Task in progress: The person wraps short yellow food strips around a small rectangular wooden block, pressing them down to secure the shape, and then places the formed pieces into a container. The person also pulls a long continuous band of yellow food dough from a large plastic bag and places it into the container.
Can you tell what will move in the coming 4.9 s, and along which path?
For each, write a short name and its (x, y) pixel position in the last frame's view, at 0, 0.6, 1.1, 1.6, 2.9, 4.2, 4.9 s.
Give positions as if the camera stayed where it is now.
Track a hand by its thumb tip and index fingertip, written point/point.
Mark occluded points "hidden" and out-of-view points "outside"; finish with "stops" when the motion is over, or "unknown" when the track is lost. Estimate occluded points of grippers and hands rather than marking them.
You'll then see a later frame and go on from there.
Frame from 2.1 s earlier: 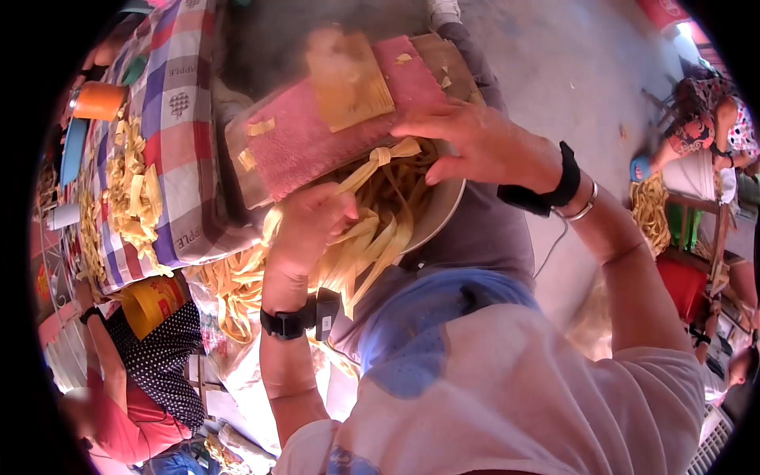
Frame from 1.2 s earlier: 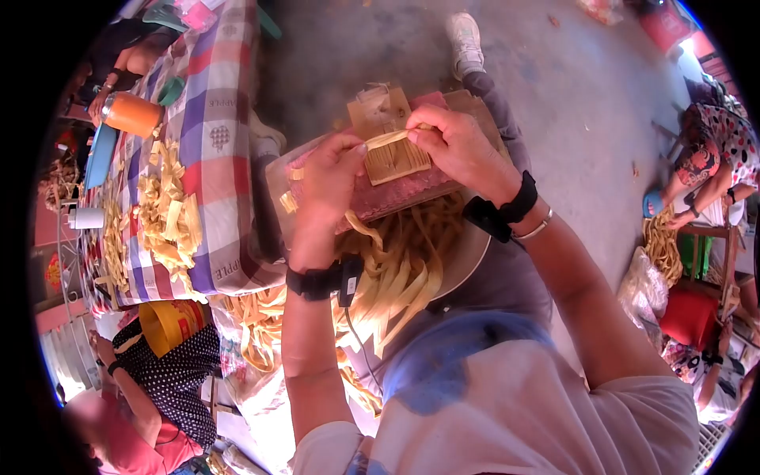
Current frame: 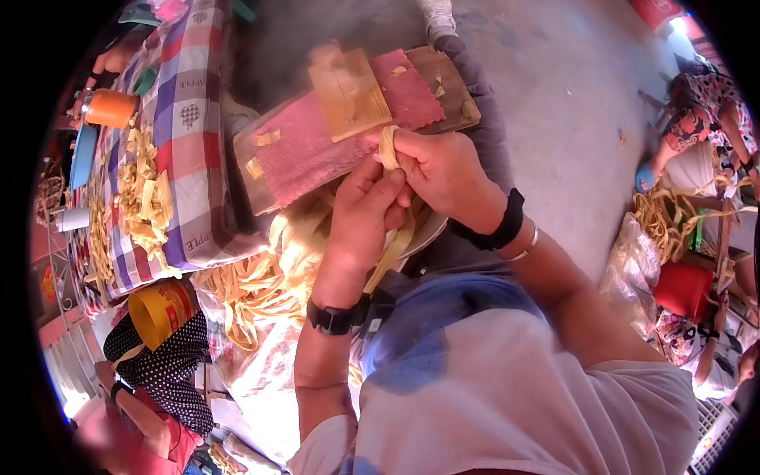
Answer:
long flat yellow food strip: (389, 154) (402, 172) (405, 187) (386, 193) (305, 157) (396, 270) (405, 179)
left hand: (391, 162)/(403, 165) (408, 180)/(403, 152) (392, 198)/(407, 201) (382, 204)/(381, 203) (302, 172)/(303, 155) (391, 227)/(387, 226) (395, 194)/(397, 179)
right hand: (389, 158)/(375, 154) (400, 166)/(390, 171) (408, 161)/(406, 151) (408, 198)/(408, 181) (404, 146)/(375, 149) (411, 259)/(421, 261) (408, 177)/(404, 170)

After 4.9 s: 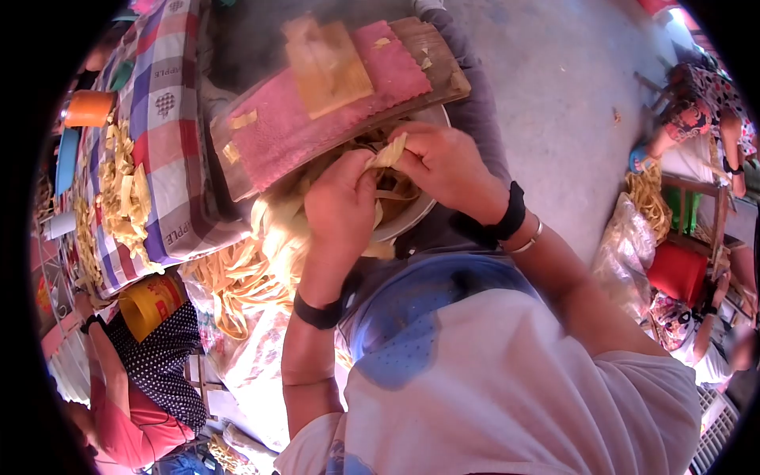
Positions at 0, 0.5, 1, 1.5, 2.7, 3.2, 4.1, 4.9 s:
long flat yellow food strip: (387, 154) (391, 152) (354, 174) (369, 167) (332, 132) (347, 119) (371, 136) (346, 178)
left hand: (377, 171)/(378, 155) (394, 158)/(389, 144) (346, 191)/(347, 186) (351, 187)/(353, 185) (319, 123)/(322, 120) (345, 140)/(362, 129) (377, 152)/(371, 131) (348, 208)/(351, 206)
right hand: (390, 152)/(386, 145) (387, 161)/(374, 152) (400, 142)/(387, 108) (402, 156)/(409, 143) (337, 101)/(338, 95) (344, 119)/(329, 123) (374, 148)/(363, 148) (400, 129)/(392, 99)

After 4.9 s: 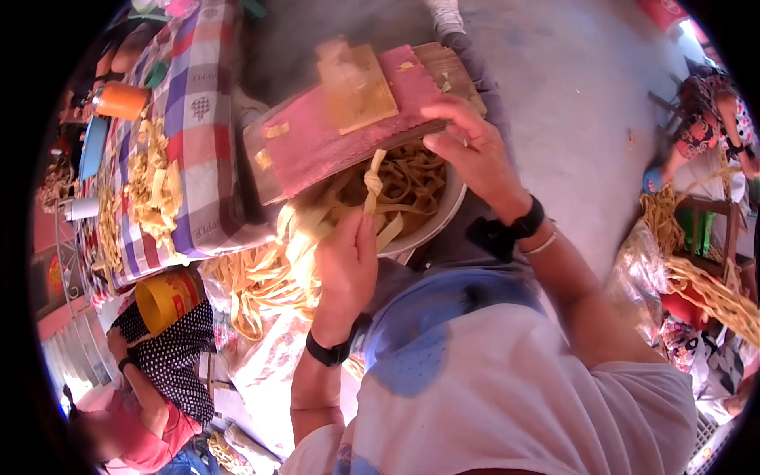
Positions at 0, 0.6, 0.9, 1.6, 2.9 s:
long flat yellow food strip: (372, 190) (356, 176) (367, 180) (388, 159) (391, 178)
left hand: (372, 217)/(375, 216) (348, 186)/(366, 194) (350, 150)/(367, 149) (379, 177)/(380, 165) (382, 178)/(385, 167)
right hand: (422, 147)/(416, 120) (432, 165)/(416, 143) (395, 222)/(375, 215) (393, 151)/(390, 155) (395, 180)/(389, 175)

